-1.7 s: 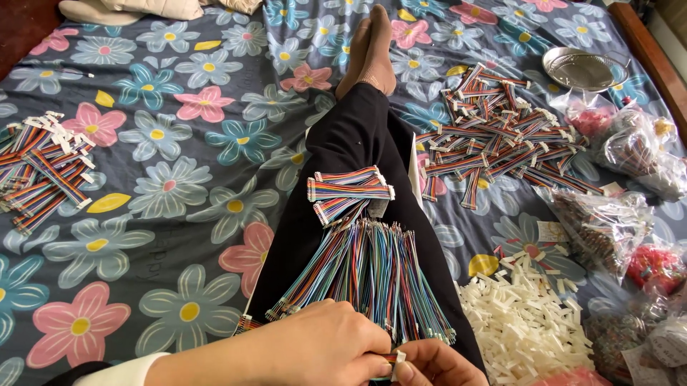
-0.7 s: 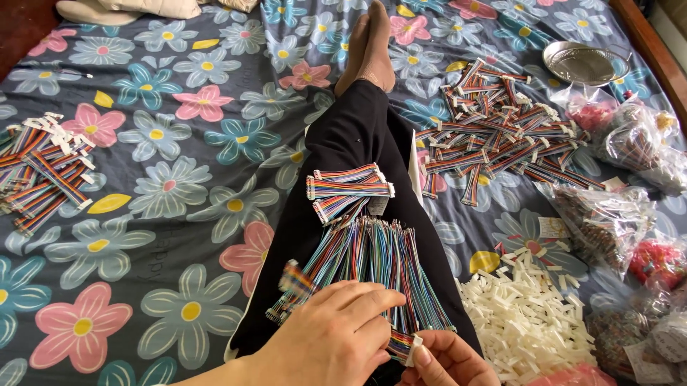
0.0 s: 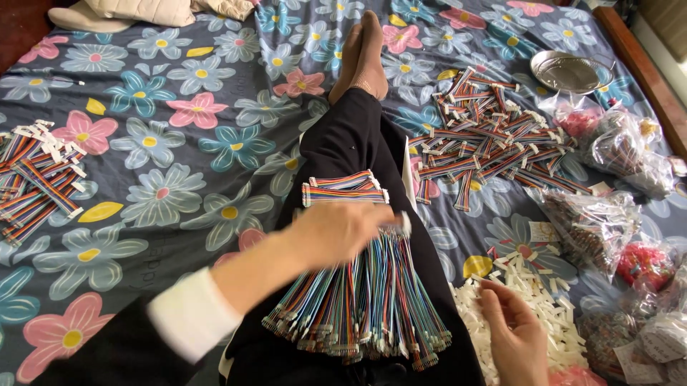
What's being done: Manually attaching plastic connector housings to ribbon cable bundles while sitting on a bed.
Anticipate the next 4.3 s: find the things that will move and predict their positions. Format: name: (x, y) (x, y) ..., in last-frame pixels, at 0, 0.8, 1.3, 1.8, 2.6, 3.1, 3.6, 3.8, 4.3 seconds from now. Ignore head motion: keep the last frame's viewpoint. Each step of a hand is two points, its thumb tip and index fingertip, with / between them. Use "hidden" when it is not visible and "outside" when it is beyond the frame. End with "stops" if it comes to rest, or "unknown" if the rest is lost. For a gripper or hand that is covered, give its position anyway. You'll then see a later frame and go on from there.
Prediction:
rainbow ribbon cable: (365, 222) (353, 191) stops
rainbow ribbon cable: hidden (451, 349) (448, 307) (445, 274) (421, 285) (422, 282) (363, 311) (399, 359) (408, 352)
handful of white connector housings: hidden (569, 360) hidden hidden hidden hidden (440, 372) (461, 366) hidden
left hand: (378, 229)/(395, 221) (461, 371)/(467, 366) (475, 379)/(492, 371) (439, 349)/(464, 353) (433, 327)/(448, 327) (440, 332)/(453, 329) (394, 260)/(411, 259) (437, 348)/(441, 363) (440, 356)/(408, 381)
right hand: (486, 294)/(480, 285) (569, 327)/(547, 336) (502, 340)/(436, 352) (435, 363)/(426, 331) (422, 354)/(421, 323) unknown

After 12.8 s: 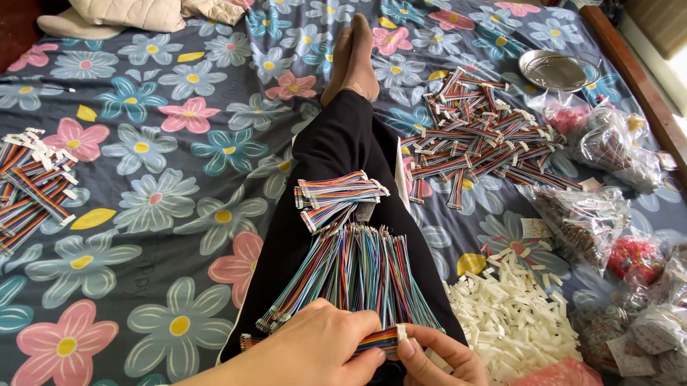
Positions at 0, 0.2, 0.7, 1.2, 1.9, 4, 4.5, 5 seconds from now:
rainbow ribbon cable: (360, 342) (359, 345) (326, 338) (325, 340) (326, 340) (354, 191) stops
rainbow ribbon cable: hidden hidden hidden hidden hidden (390, 300) (390, 305) (395, 357)
left hand: (382, 357)/(364, 351) (378, 355)/(359, 352) (380, 339)/(377, 351) (384, 343)/(375, 357) (390, 348)/(388, 347) (416, 331)/(434, 338) (395, 292)/(414, 302) (432, 334)/(437, 351)

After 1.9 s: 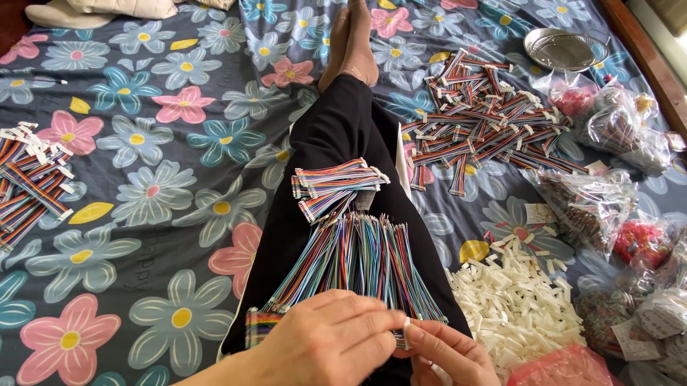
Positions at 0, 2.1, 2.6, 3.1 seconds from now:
rainbow ribbon cable: (325, 331) (351, 178) stops
rainbow ribbon cable: hidden (391, 289) (389, 295) (396, 348)
left hand: (390, 339)/(389, 338) (417, 321)/(436, 328) (395, 282)/(415, 292) (434, 326)/(439, 342)

